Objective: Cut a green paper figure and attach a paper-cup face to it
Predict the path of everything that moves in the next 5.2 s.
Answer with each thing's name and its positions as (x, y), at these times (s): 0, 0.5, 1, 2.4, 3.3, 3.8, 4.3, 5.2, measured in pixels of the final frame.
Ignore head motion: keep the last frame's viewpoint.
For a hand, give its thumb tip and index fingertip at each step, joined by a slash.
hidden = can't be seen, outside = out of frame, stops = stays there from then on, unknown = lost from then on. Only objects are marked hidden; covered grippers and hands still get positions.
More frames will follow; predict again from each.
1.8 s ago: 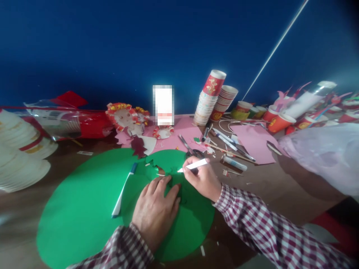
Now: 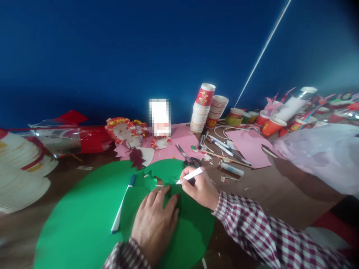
white marker pen: (191, 175) (190, 176) (191, 174) (186, 177) (187, 177) (190, 177) (192, 173) (196, 169)
right hand: (183, 180)/(182, 182) (183, 181)/(182, 183) (182, 177)/(182, 177) (178, 181)/(178, 180) (180, 182)/(179, 182) (182, 183)/(182, 184) (185, 178)/(186, 179) (186, 171)/(185, 171)

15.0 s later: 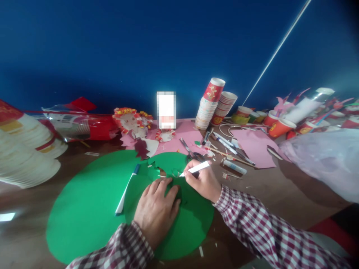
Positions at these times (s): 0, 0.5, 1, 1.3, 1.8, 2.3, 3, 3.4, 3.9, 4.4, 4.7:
white marker pen: (195, 169) (194, 171) (194, 170) (197, 167) (194, 170) (189, 170) stops
right hand: (186, 173)/(186, 175) (185, 174)/(185, 176) (185, 175)/(185, 177) (186, 170)/(187, 172) (184, 171)/(184, 171) (180, 173)/(179, 172) stops

